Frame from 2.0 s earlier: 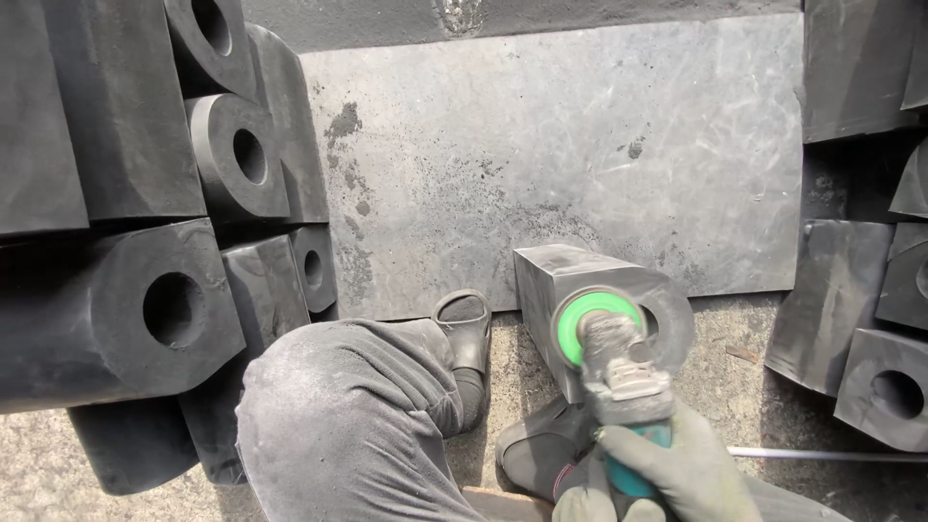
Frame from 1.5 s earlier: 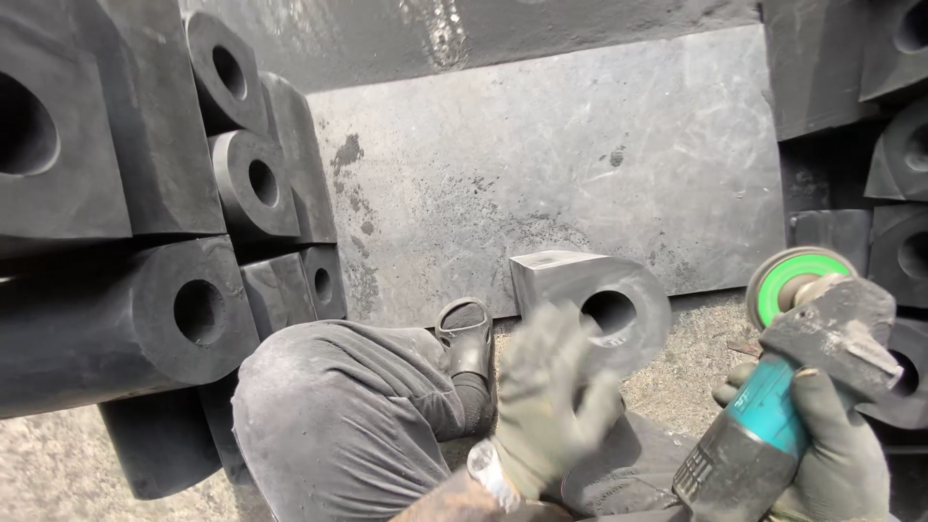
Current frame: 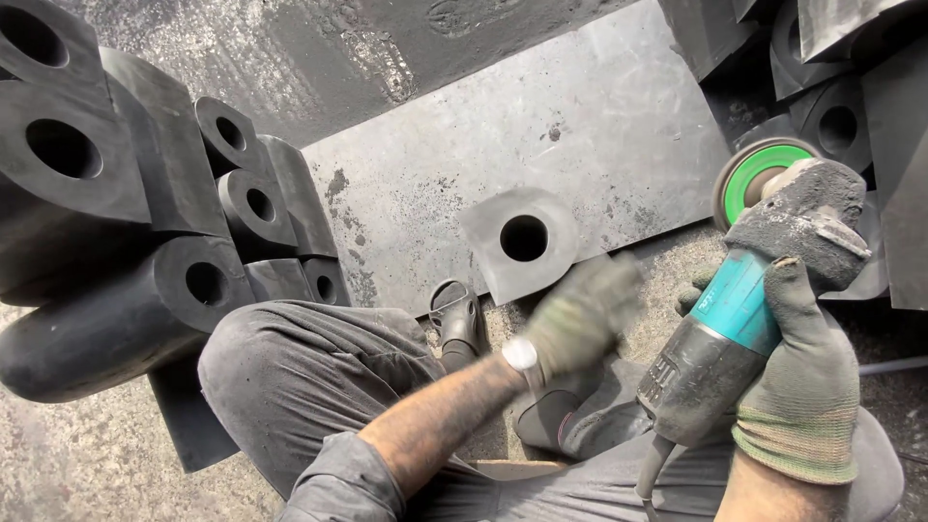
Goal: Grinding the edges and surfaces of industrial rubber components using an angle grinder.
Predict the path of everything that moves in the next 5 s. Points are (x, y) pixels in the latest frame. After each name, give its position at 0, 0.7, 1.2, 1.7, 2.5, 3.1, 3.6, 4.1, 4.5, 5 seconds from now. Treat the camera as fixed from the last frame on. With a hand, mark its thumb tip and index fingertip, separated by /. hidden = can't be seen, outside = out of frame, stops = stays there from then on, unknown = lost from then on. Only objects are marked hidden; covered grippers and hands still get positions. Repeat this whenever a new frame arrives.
teal angle grinder with green disc: (754, 283) (782, 344) (690, 348) (629, 351) (487, 314) (554, 298) (530, 306) (624, 277) (603, 287) (643, 283)
D-shaped rubber block with hole: (519, 246) (505, 190) (461, 216) (536, 205) (537, 193) (536, 194) (536, 203) (532, 212) stops
left hand: (589, 315)/(642, 297) (505, 123)/(466, 118) (406, 149)/(394, 173) (457, 195)/(461, 221) (468, 211)/(461, 227) (464, 209)/(460, 225) (461, 213)/(461, 224) (460, 219)/(461, 230) (460, 218)/(461, 231) (460, 217)/(456, 238)
right hand: (783, 265)/(739, 260) (791, 344)/(771, 332) unknown

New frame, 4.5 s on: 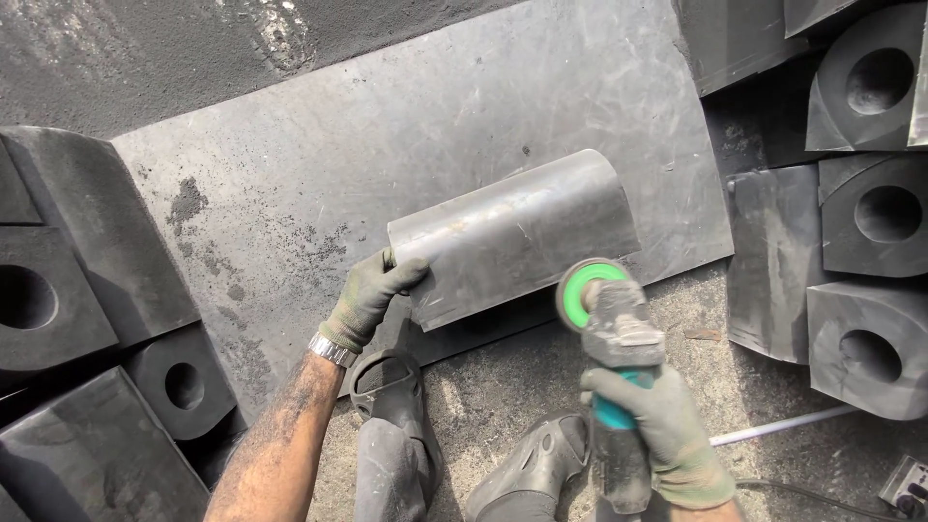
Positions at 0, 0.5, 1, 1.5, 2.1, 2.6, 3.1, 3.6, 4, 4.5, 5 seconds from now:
teal angle grinder with green disc: (621, 370) (671, 367) (653, 365) (646, 370) (563, 361) (426, 329) (411, 332) (484, 317) (417, 331) (512, 316) (567, 307)
D-shaped rubber block with hole: (513, 239) (513, 237) (518, 186) (498, 253) (505, 248) (513, 247) (530, 245) (514, 243) (524, 246) (517, 247) (507, 249)
left hand: (423, 262)/(420, 267) (423, 261)/(416, 283) (439, 176)/(415, 168) (406, 257)/(418, 271) (444, 296)/(406, 238) (445, 312)/(430, 269) (445, 304)/(443, 275) (419, 294)/(412, 263) (423, 293)/(425, 262) (433, 292)/(439, 274) (384, 275)/(413, 268)
right hand: (594, 379)/(596, 368) (655, 364)/(647, 349) (634, 367)/(630, 350) (621, 379)/(624, 345) (530, 385)/(540, 375) (392, 367)/(414, 332) (378, 366)/(404, 328) (453, 335)/(468, 325) (387, 364)/(405, 336) (477, 331)/(489, 319) (539, 313)/(543, 306)

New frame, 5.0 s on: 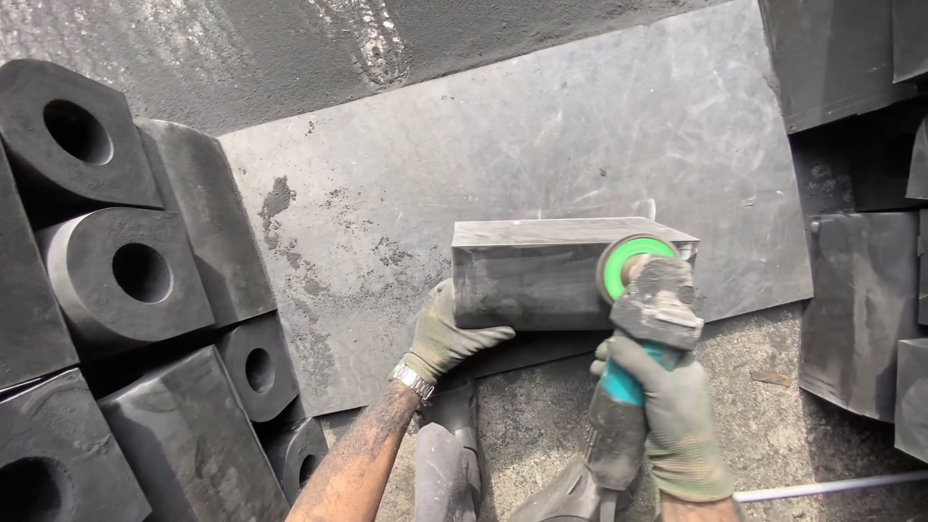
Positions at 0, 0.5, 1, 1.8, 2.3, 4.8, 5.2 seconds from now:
teal angle grinder with green disc: (642, 341) (630, 338) (620, 347) (726, 345) (599, 344) hidden (876, 398)
D-shaped rubber block with hole: (571, 274) (569, 272) (560, 273) (558, 271) (586, 274) (584, 286) (528, 277)
left hand: (447, 286)/(474, 282) (470, 296)/(480, 280) (448, 288)/(477, 281) (460, 291)/(473, 276) (473, 291)/(499, 283) (581, 375)/(533, 344) (477, 319)/(429, 263)
right hand: (615, 344)/(615, 337) (601, 349)/(599, 344) (590, 358)/(593, 350) (711, 340)/(699, 331) (569, 352)/(578, 344) unknown

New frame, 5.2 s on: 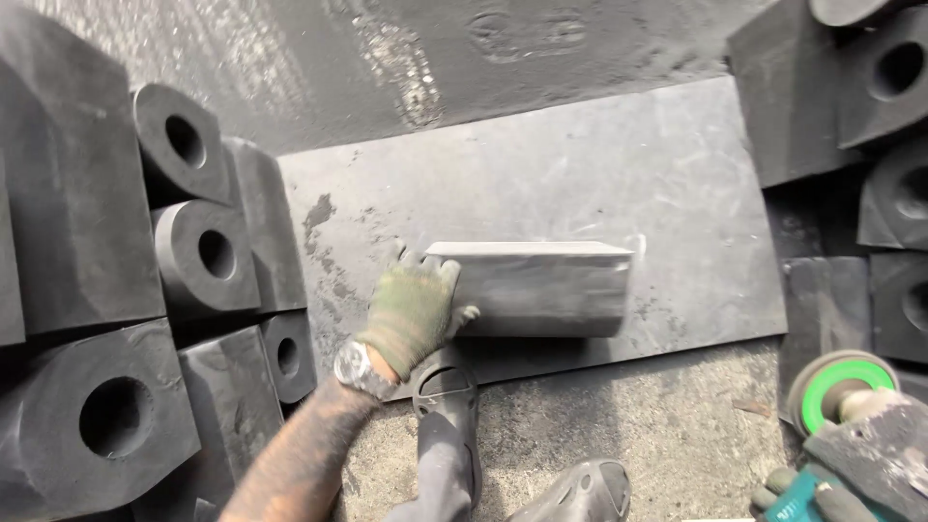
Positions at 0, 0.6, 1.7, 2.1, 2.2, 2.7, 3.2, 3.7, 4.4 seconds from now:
teal angle grinder with green disc: (856, 457) (877, 438) outside outside outside outside (616, 488) (665, 474) (608, 477)
D-shaped rubber block with hole: (529, 290) (528, 238) (614, 340) (592, 340) (589, 338) (593, 331) (592, 319) stops
left hand: (483, 320)/(449, 269) (620, 282)/(612, 272) (602, 412)/(657, 339) (608, 391)/(634, 317) (615, 386)/(627, 310) (573, 301)/(560, 258) (572, 295)/(556, 274) (570, 290)/(558, 275) (580, 294)/(566, 255)
right hand: (898, 473)/(869, 454) (851, 434)/(829, 411) outside/(887, 457) outside/(856, 492) outside/(808, 487) outside (584, 504)/(596, 492) (629, 490)/(630, 483) (584, 500)/(596, 489)

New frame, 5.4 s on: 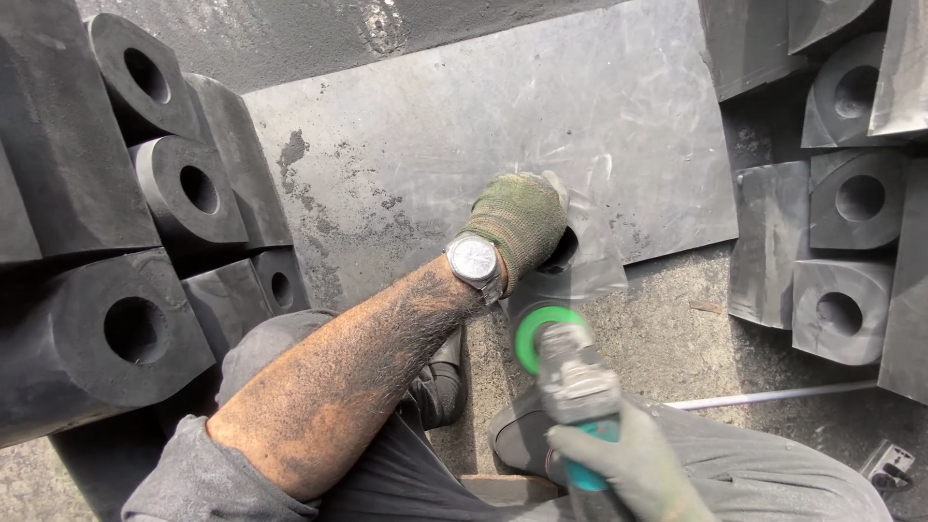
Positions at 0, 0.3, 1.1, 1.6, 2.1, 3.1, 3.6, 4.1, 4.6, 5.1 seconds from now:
teal angle grinder with green disc: (580, 403) (599, 398) (621, 385) (607, 378) (638, 365) (653, 370) (659, 387) (706, 385) (666, 400) (611, 374)
D-shaped rubber block with hole: (563, 258) (565, 258) (568, 255) (568, 253) (564, 256) (559, 250) (560, 257) (551, 254) (560, 248) (571, 235)
left hand: (555, 233)/(532, 194) (557, 235)/(535, 194) (561, 233)/(540, 193) (564, 236)/(541, 196) (558, 229)/(543, 194) (561, 229)/(542, 193) (553, 229)/(548, 183) (528, 241)/(493, 210) (558, 200)/(565, 180) (557, 219)/(539, 194)
right hand: (558, 428)/(571, 410) (574, 420)/(580, 412) (590, 403)/(589, 405) (574, 402)/(586, 395) (607, 383)/(605, 379) (625, 386)/(618, 381) (626, 402)/(623, 400) (694, 381)/(677, 372) (642, 421)/(644, 412) (588, 403)/(604, 391)

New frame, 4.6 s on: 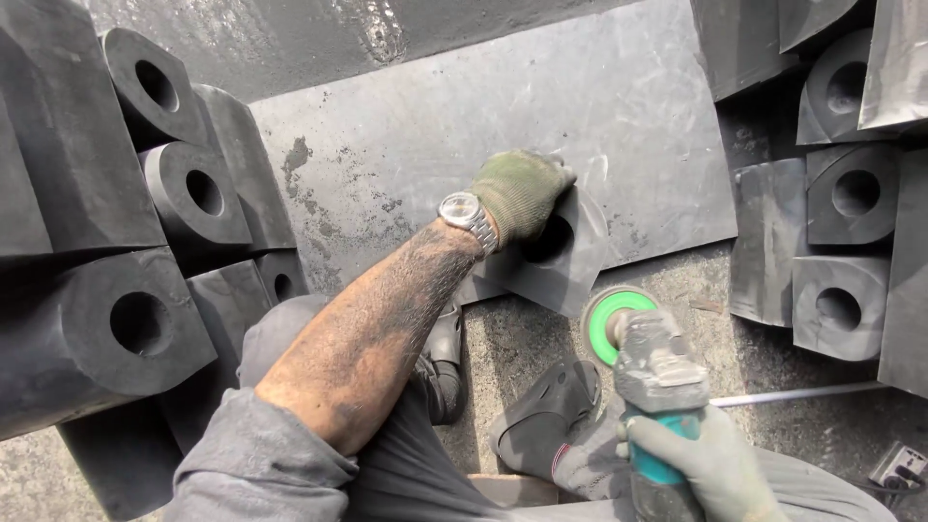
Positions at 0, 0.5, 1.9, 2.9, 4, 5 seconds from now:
teal angle grinder with green disc: (660, 399) (604, 374) (634, 338) (637, 345) (595, 390) (631, 342)
left hand: (547, 202)/(553, 182) (546, 220)/(528, 197) (550, 223)/(520, 184) (528, 182)/(503, 179) (526, 214)/(542, 178) (527, 223)/(551, 185)
right hand: (637, 421)/(639, 412) (581, 404)/(598, 391) (605, 367)/(618, 357) (611, 379)/(618, 370) (577, 428)/(597, 384) (606, 385)/(616, 367)

